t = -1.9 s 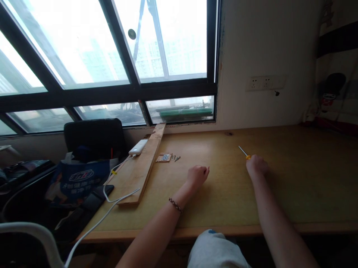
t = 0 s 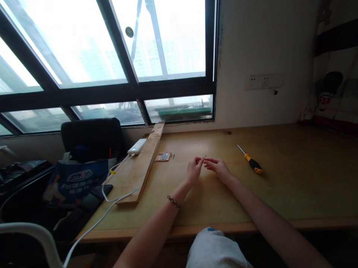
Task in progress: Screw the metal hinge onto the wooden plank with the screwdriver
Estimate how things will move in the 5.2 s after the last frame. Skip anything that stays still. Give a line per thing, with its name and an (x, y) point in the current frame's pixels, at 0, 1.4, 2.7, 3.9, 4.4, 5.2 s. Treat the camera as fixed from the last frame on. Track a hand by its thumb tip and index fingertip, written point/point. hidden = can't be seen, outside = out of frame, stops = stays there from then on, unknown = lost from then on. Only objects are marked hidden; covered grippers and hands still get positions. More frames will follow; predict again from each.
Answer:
first bunch of screws: (204, 159) hidden hidden (239, 157) (239, 157) hidden
second bunch of screws: (173, 156) (173, 156) (174, 156) (207, 160) (215, 156) hidden
left hand: (203, 158)/(203, 161) (197, 160)/(197, 159) (173, 157)/(172, 158) (209, 162)/(208, 164) (209, 164)/(208, 162) (207, 166)/(206, 160)
right hand: (206, 162)/(204, 160) (236, 156)/(237, 158) (238, 156)/(239, 158) (209, 160)/(207, 158) (214, 157)/(213, 156) (234, 157)/(235, 158)

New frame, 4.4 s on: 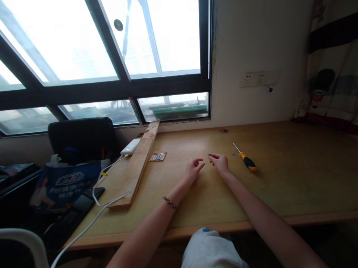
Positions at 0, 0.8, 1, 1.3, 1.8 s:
right hand: (209, 156)/(208, 155) (230, 155)/(231, 157) (230, 155)/(231, 156) stops

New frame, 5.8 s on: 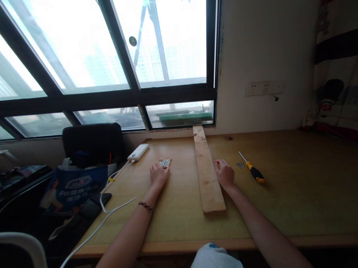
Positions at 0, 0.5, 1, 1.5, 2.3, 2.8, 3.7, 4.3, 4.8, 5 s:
metal hinge: (166, 163) (165, 162) (174, 159) (183, 160) (179, 161) (197, 146) (193, 151) stops
small wooden block: (164, 164) (165, 163) (173, 159) (178, 158) (183, 147) stops
left hand: (169, 164)/(163, 161) (168, 164)/(160, 163) (176, 164)/(172, 160) (184, 168)/(181, 161) (177, 162)/(182, 163) (185, 154)/(184, 158) (194, 155)/(194, 155) stops
right hand: (217, 162)/(216, 164) (218, 163)/(215, 168) (216, 163)/(214, 165) (183, 161)/(182, 160) (180, 166)/(178, 163) (199, 150)/(199, 152) (197, 152)/(195, 151) (196, 153)/(195, 150) (196, 153)/(194, 154) (196, 153)/(194, 154)

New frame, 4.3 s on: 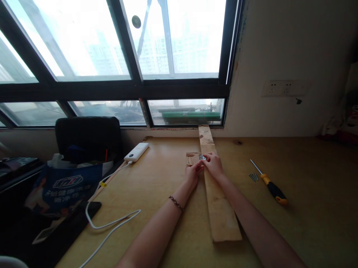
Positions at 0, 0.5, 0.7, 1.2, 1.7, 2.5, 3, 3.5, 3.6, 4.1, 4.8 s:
right hand: (203, 160)/(202, 156) (203, 160)/(201, 160) (203, 160)/(201, 161) (221, 158)/(218, 158) (256, 173)/(253, 173) (248, 175)/(249, 178) (206, 153)/(207, 153) (203, 154)/(202, 153) (203, 154)/(202, 154) stops

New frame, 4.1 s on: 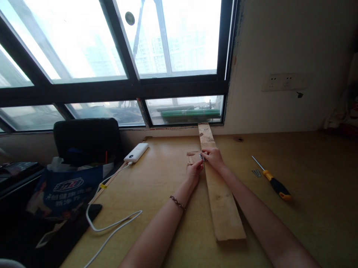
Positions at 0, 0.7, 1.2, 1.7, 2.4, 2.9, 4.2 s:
right hand: (202, 153)/(200, 153) (202, 154)/(201, 154) (243, 152)/(242, 152) (255, 170)/(254, 171) (237, 162)/(237, 163) (206, 152)/(205, 152) (202, 161)/(202, 145)

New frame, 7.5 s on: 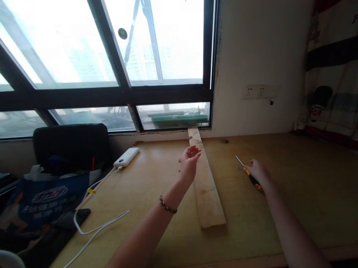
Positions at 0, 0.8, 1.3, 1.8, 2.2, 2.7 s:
yellow and black screwdriver: (251, 176) (242, 168) (237, 163) (222, 173) (173, 133) (146, 139)
left hand: (198, 154)/(196, 148) (208, 165)/(221, 154) (202, 149)/(203, 157) (215, 171)/(220, 170) (177, 139)/(177, 135) (154, 137)/(149, 132)

